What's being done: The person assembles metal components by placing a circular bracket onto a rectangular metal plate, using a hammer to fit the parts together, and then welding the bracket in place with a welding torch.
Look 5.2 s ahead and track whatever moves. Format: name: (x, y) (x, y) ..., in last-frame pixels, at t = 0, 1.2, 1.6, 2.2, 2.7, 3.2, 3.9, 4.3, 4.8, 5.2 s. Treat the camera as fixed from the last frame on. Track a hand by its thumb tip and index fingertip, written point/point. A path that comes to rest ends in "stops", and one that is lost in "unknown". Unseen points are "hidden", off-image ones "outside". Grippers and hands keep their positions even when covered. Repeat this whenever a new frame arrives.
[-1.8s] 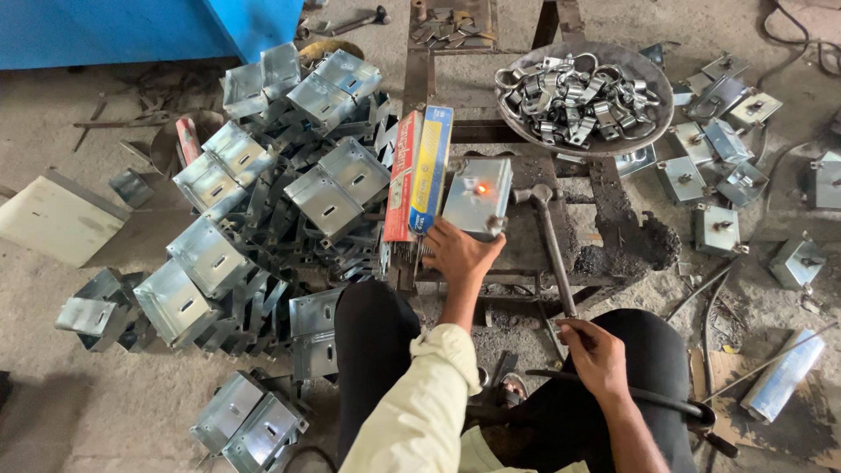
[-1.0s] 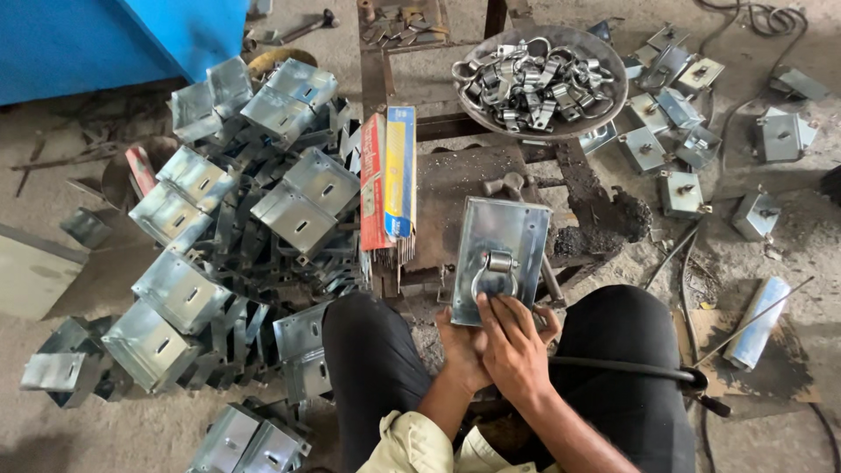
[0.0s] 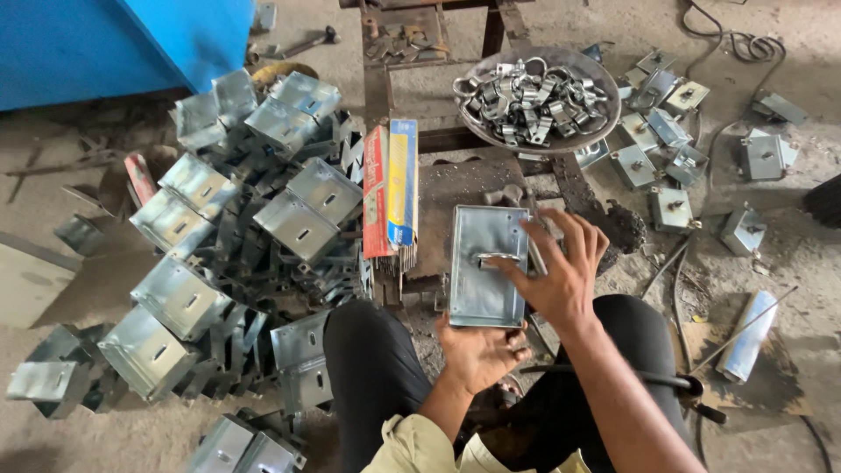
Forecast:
rectangular metal box plate with ring: (489, 265) (477, 234) (483, 229) stops
welding torch with cable: (694, 392) (694, 392) (699, 377) (661, 286) (656, 291) (663, 292) (656, 288) (660, 289) stops
left hand: (445, 308)/(507, 301) (443, 269)/(432, 203) (447, 275)/(422, 236) (419, 281)/(412, 267) (415, 280)/(409, 268) stops
right hand: (493, 265)/(522, 220) (714, 387)/(700, 391) (762, 367)/(725, 347) (609, 332)/(657, 301) (594, 349)/(648, 317) (605, 351)/(654, 321) (592, 347)/(643, 313) (589, 346)/(641, 312) (599, 342)/(643, 306) (599, 342)/(640, 306)

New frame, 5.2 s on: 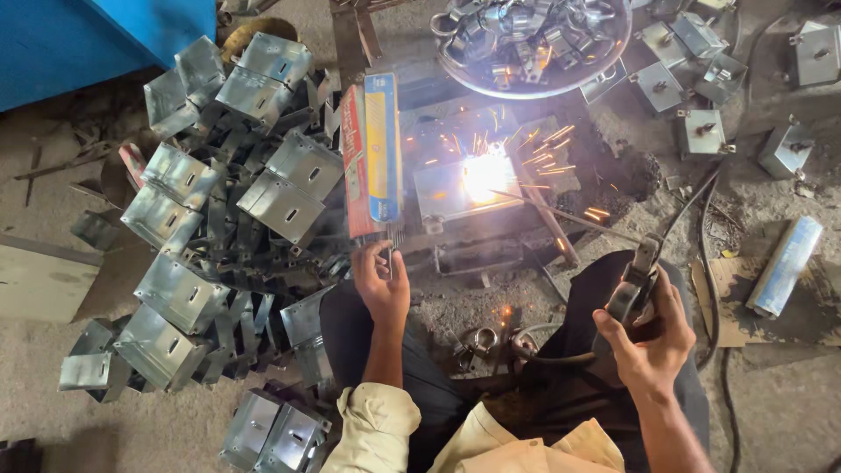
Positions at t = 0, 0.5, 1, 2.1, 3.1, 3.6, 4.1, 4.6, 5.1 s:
welding torch with cable: (629, 288) (638, 286) (649, 308) (461, 369) (431, 352) (429, 348) (436, 378) (838, 330) (744, 342)
left hand: (397, 255)/(390, 245) (393, 242)/(383, 232) (375, 249)/(363, 243) (334, 254)/(320, 250) (332, 254)/(319, 250) (333, 254)/(320, 249) (339, 255)/(330, 249) (404, 237)/(400, 225) (434, 245)/(403, 167)
right hand: (598, 310)/(644, 265) (628, 301)/(661, 261) (641, 328)/(650, 284) (477, 391)/(469, 368) (460, 387)/(437, 349) (460, 390)/(431, 352) (465, 390)/(450, 378) outside (734, 332)/(725, 334)

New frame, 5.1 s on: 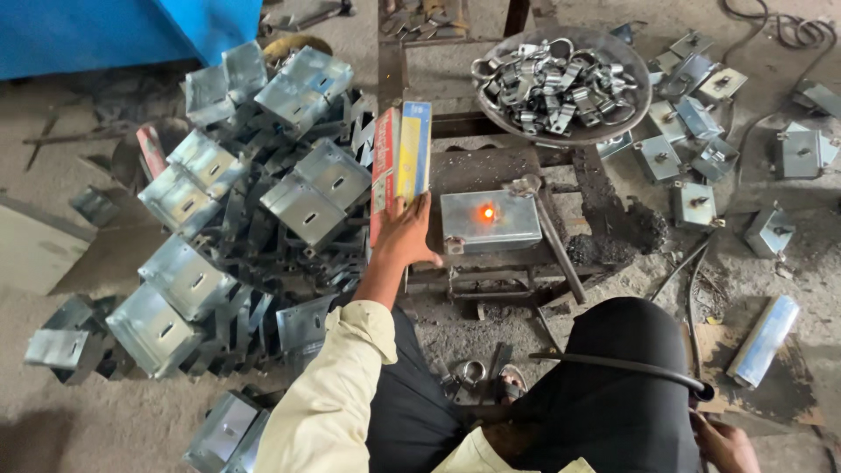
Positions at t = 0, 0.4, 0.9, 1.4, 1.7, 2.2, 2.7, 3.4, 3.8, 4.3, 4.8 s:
rectangular metal box plate with ring: (489, 219) (489, 228) (594, 178) hidden hidden hidden hidden hidden hidden hidden hidden
slotted rectangular metal box plate: (255, 444) (255, 444) (255, 444) (255, 444) (255, 444) (255, 444) (255, 444) (238, 418) (274, 282) (460, 262) (473, 274)
left hand: (439, 267)/(424, 190) (459, 269)/(435, 201) (551, 197)/(548, 199) (490, 247)/(492, 217) outside outside outside/(285, 468) (208, 434)/(205, 423) (226, 294)/(236, 278) (497, 265)/(484, 236) (443, 252)/(432, 253)
right hand: (694, 391)/(686, 393) (702, 356)/(695, 350) (628, 357)/(614, 350) (621, 367)/(604, 362) (489, 382)/(473, 375) outside (533, 346)/(525, 345) (498, 346)/(489, 343) (472, 358)/(463, 344) (516, 297)/(510, 287) (503, 313)/(513, 288)

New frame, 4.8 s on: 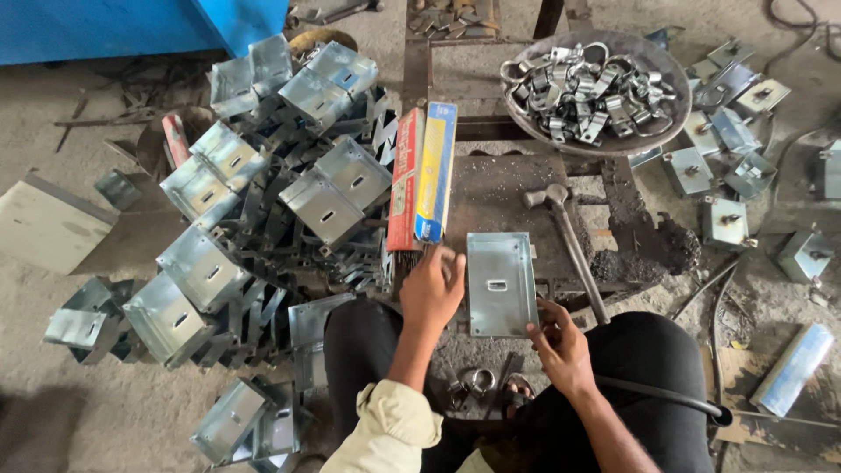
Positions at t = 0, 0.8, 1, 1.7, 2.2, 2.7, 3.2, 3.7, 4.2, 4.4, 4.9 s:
slotted rectangular metal box plate: (499, 284) (520, 309) (514, 289) (508, 285) stops
metal ring bracket with clip: hidden hidden hidden hidden hidden (583, 175) (539, 327) (544, 332) (499, 343) (509, 354) (509, 370)
left hand: (469, 260)/(458, 260) (487, 297)/(489, 274) (486, 298)/(479, 259) (295, 280)/(251, 281) (431, 298)/(423, 276) (460, 286)/(462, 273) (534, 306)/(520, 305) (540, 322)/(522, 312) (492, 331)/(485, 321) (506, 341)/(488, 342) (529, 384)/(492, 376)
right hand: (530, 324)/(540, 298) (614, 308)/(622, 284) (609, 308)/(618, 286) (582, 135)/(618, 112) (590, 143)/(612, 135) (630, 205)/(623, 179) (540, 352)/(543, 352) (548, 354)/(555, 358) (503, 351)/(519, 350) (502, 357)/(515, 346) (507, 375)/(520, 357)

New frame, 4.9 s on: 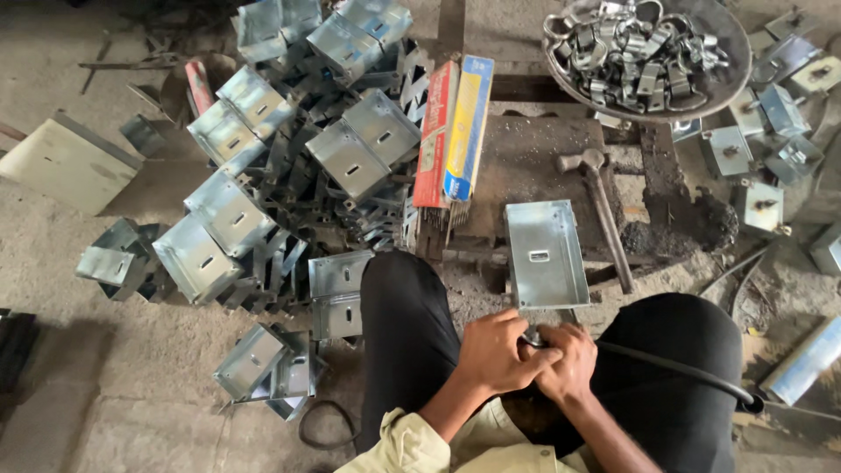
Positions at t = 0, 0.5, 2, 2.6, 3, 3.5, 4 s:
metal ring bracket with clip: (531, 339) (519, 353) (534, 232) (409, 265) (517, 322) (525, 330) (511, 357)
left hand: (555, 352)/(514, 343) (527, 331)/(505, 325) (540, 243)/(541, 243) (404, 271)/(415, 269) (511, 336)/(523, 332) (527, 347)/(522, 331) (312, 338)/(307, 334)
right hand: (526, 344)/(539, 328) (532, 329)/(519, 338) (568, 299)/(572, 286) (595, 298)/(598, 283) (524, 341)/(521, 321) (535, 353)/(526, 342) (524, 347)/(527, 343)

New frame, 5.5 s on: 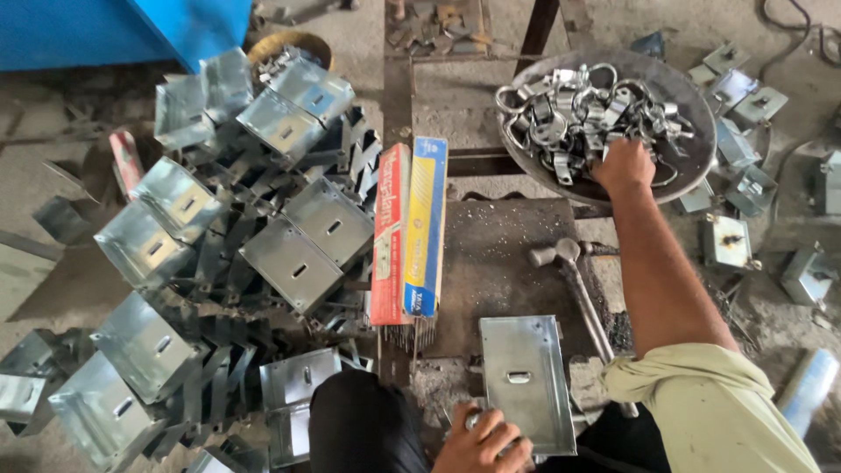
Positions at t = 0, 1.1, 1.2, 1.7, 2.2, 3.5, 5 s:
hammer: (587, 311) (587, 311) (587, 311) (587, 311) (580, 298) (577, 399) (564, 368)
slotted rectangular metal box plate: (524, 382) (524, 382) (524, 382) (524, 382) (514, 366) (511, 352) (486, 285)
metal ring bracket with clip: hidden (530, 447) (538, 456) (593, 462) (513, 370) (510, 359) hidden
left hand: (525, 457)/(520, 440) (550, 455)/(518, 446) (561, 466)/(528, 461) outside (537, 425)/(528, 395) (520, 429)/(522, 395) (489, 221)/(473, 264)
right hand: (590, 165)/(615, 156) (542, 470)/outside (548, 466)/(549, 458) (591, 451)/(583, 451) (590, 351)/(606, 339) (592, 435)/(581, 448) (561, 396)/(564, 358)

